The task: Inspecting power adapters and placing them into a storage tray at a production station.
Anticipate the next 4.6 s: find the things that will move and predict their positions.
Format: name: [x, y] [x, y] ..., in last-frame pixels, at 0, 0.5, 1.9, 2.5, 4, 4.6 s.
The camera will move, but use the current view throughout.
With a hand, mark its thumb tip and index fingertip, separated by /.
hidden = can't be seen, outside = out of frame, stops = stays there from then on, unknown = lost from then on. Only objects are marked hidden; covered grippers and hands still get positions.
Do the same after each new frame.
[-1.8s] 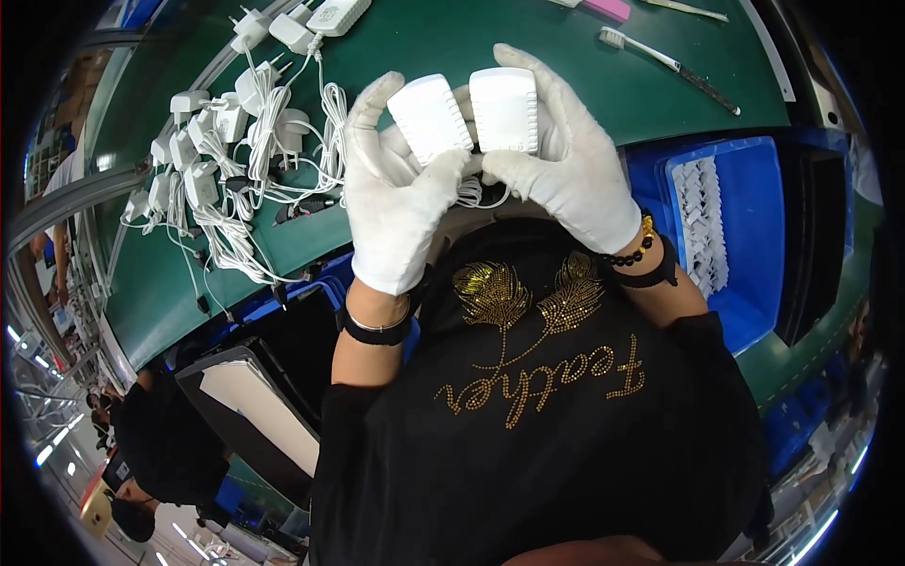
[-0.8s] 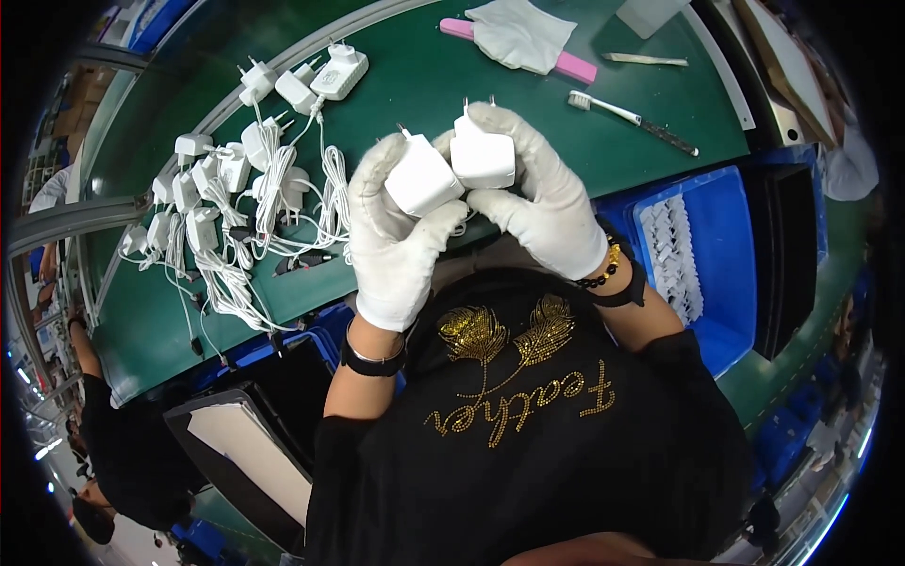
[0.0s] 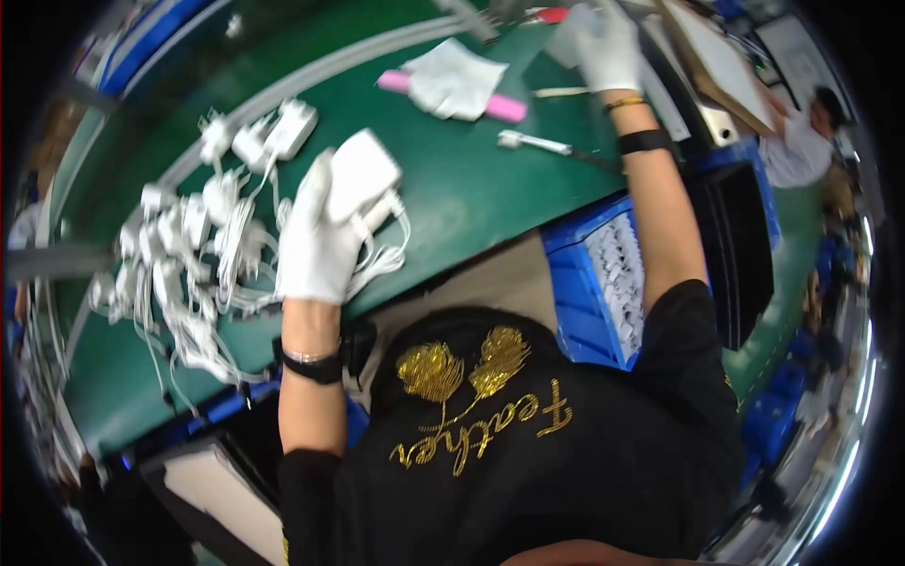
white power adapter with cable: [353, 181] [344, 188] [337, 192] [337, 190] [533, 68] [485, 99]
white power adapter with cable: [371, 161] [375, 161] [363, 157] [359, 155] [600, 64] [535, 88]
left hand: [315, 166]/[336, 151] [293, 165]/[344, 150] [291, 180]/[336, 157] [290, 181]/[334, 158] [340, 272]/[321, 224] [316, 280]/[297, 230]
right hand: [580, 23]/outside [601, 10]/[615, 1] [355, 254]/[351, 200] [350, 253]/[344, 206] [654, 81]/[569, 46] [566, 73]/[525, 66]

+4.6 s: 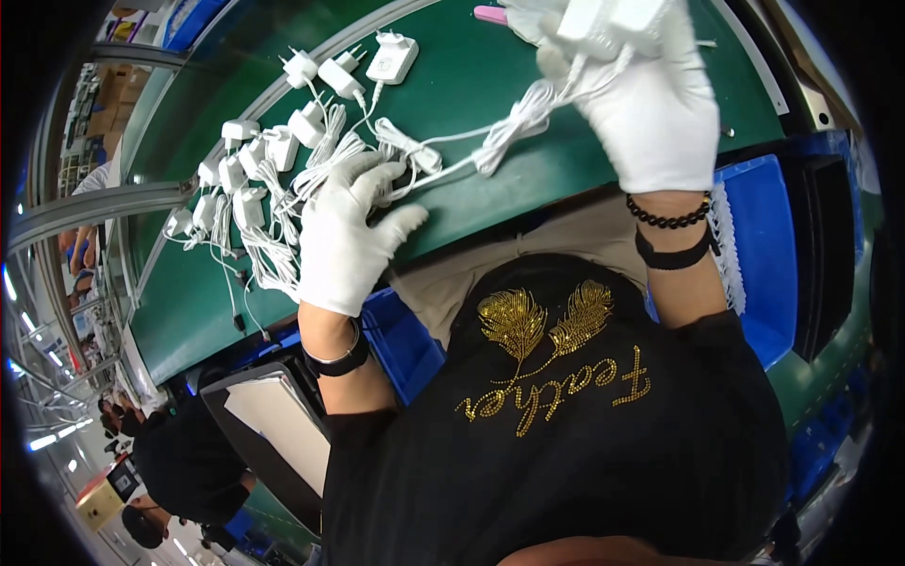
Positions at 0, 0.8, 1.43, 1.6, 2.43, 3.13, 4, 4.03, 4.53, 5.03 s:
white power adapter with cable: [300, 68] [300, 68] [300, 68] [300, 68] [300, 68] [300, 68] [172, 232] [166, 243] [122, 446] [321, 238]
white power adapter with cable: [392, 58] [392, 58] [392, 58] [392, 58] [392, 58] [392, 58] [392, 58] [392, 58] [409, 72] [456, 74]
left hand: [407, 206]/[389, 153] [459, 169]/[459, 138] [277, 132]/[264, 104] [215, 107]/[205, 84] [717, 244]/[743, 232] [561, 260]/[563, 228] [333, 49]/[296, 45] [323, 48]/[286, 45] [109, 441]/[71, 384] [261, 259]/[276, 188]

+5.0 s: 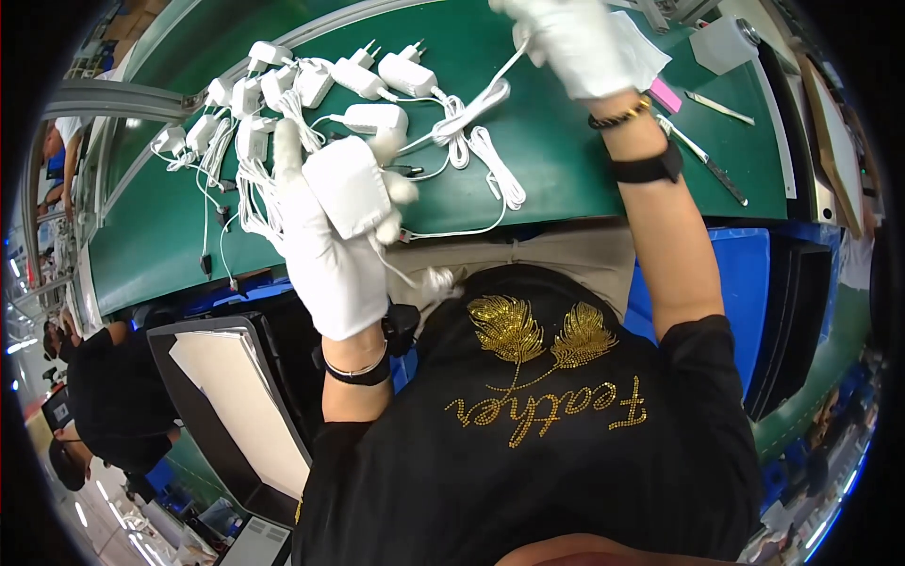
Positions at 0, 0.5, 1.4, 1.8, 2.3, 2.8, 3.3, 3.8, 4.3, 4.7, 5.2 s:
white power adapter with cable: [348, 185] [434, 139] [493, 185] [494, 161] [493, 161] [496, 165] [495, 167] [495, 170] [499, 191] [500, 184] [486, 150]
white power adapter with cable: [540, 68] [653, 122] [559, 184] [553, 164] [548, 148] [552, 150] [554, 155] [556, 161] [554, 160] [553, 159] [541, 145]
white wiping cloth: [643, 54] [643, 54] [643, 54] [643, 54] [678, 56] [709, 61] [491, 146] [685, 136] [505, 140] [639, 129] [604, 104]
left hand: [280, 188]/[309, 116] [448, 153]/[393, 90] [532, 227]/[487, 139] [558, 201]/[504, 107] [560, 193]/[464, 98] [559, 195]/[457, 94] [538, 178]/[475, 90] [559, 205]/[479, 104] [548, 195]/[476, 114] [555, 207]/[475, 120] [549, 177]/[463, 98]
right hand: outside [653, 167]/[632, 72] [538, 220]/[562, 127] [552, 202]/[572, 97] [611, 19]/[605, 18] [728, 21]/[712, 5] [505, 193]/[502, 146] [721, 143]/[669, 109] [534, 159]/[530, 130] [653, 131]/[628, 96] [584, 147]/[581, 118]

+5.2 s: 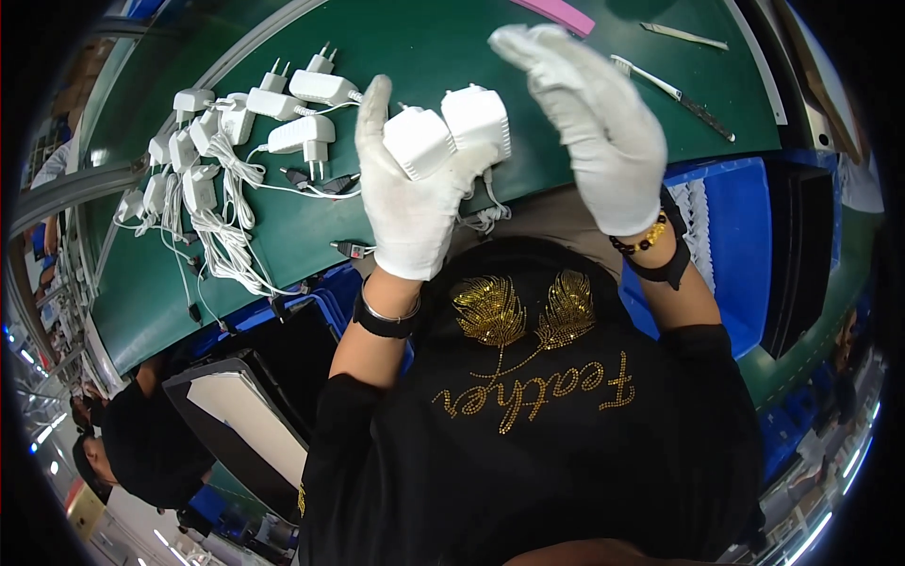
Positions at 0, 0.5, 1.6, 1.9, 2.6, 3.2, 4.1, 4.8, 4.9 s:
white power adapter with cable: [419, 141] [420, 145] [544, 133] [655, 197] [702, 235] hidden hidden hidden hidden
white power adapter with cable: [477, 122] [486, 140] [578, 92] [673, 188] [711, 243] hidden hidden hidden hidden
white power adapter with cable: [301, 136] [301, 136] [301, 136] [301, 136] [301, 136] [301, 136] [301, 136] [301, 136] [323, 137]
white wiping cloth: [544, 57] [576, 6] [615, 16] stops
left hand: [492, 156]/[382, 91] [506, 174]/[419, 91] [476, 212]/[420, 76] [611, 293]/[627, 215] [662, 264]/[677, 254] [541, 242]/[545, 210] [548, 244]/[544, 208] [289, 143]/[290, 110] [302, 152]/[306, 122]
right hand: [515, 119]/[499, 88] outside [604, 179]/[572, 58] [846, 265]/[834, 183] [700, 238]/[708, 233] [613, 200]/[620, 202] [614, 214]/[616, 207] [715, 184]/[715, 169] [739, 166]/[738, 148]

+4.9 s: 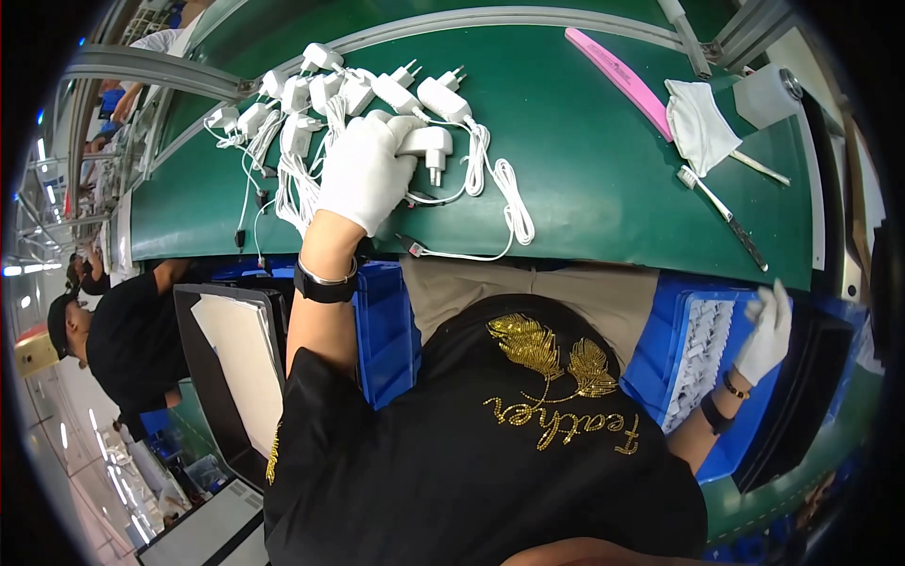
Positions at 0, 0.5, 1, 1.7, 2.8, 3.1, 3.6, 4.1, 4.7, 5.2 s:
white power adapter with cable: [394, 93] [406, 76] [464, 41] [502, 187] [521, 227] [527, 232] [541, 250] [540, 230] [636, 198] [694, 210]
white power adapter with cable: [443, 99] [438, 87] [600, 115] [595, 188] [581, 214] [579, 219] [582, 222] [592, 217] [685, 205] [737, 213]
left hand: [403, 146]/[417, 123] [417, 86]/[396, 64] [475, 74]/[452, 23] [540, 243]/[507, 142] [538, 269]/[523, 192] [555, 263]/[532, 190] [571, 253]/[549, 203] [569, 252]/[529, 182] [594, 299]/[586, 157] [478, 150]/[495, 122]
right hand: [766, 297]/[771, 280] [443, 94]/[441, 63] [596, 137]/[574, 82] [572, 220]/[585, 142] [551, 249]/[584, 168] [547, 252]/[575, 166] [602, 200]/[595, 161] [578, 242]/[597, 174] [702, 241]/[652, 153] [770, 231]/[705, 153]

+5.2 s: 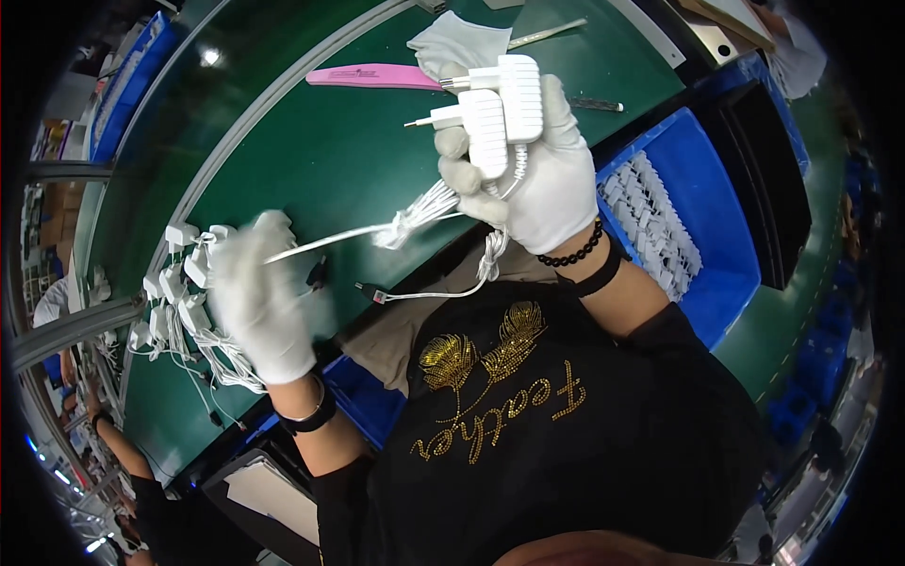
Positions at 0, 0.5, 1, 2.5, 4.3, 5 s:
white power adapter with cable: [482, 132] [598, 65] hidden hidden hidden hidden
white power adapter with cable: [519, 96] [641, 72] hidden hidden hidden hidden
white power adapter with cable: hidden hidden hidden hidden [327, 251] [352, 266]
white power adapter with cable: [265, 255] [265, 255] [265, 255] [265, 255] [375, 190] [393, 235]
left hand: [289, 243]/[281, 215] [536, 243]/[535, 191] [648, 199]/[652, 177] [186, 261]/[167, 270] [264, 287]/[279, 241] [382, 293]/[309, 259]
right hand: [567, 79]/[448, 79] [694, 72]/[648, 23] [773, 197]/[771, 185] [410, 212]/[390, 159] [379, 242]/[341, 208] [387, 281]/[361, 200]

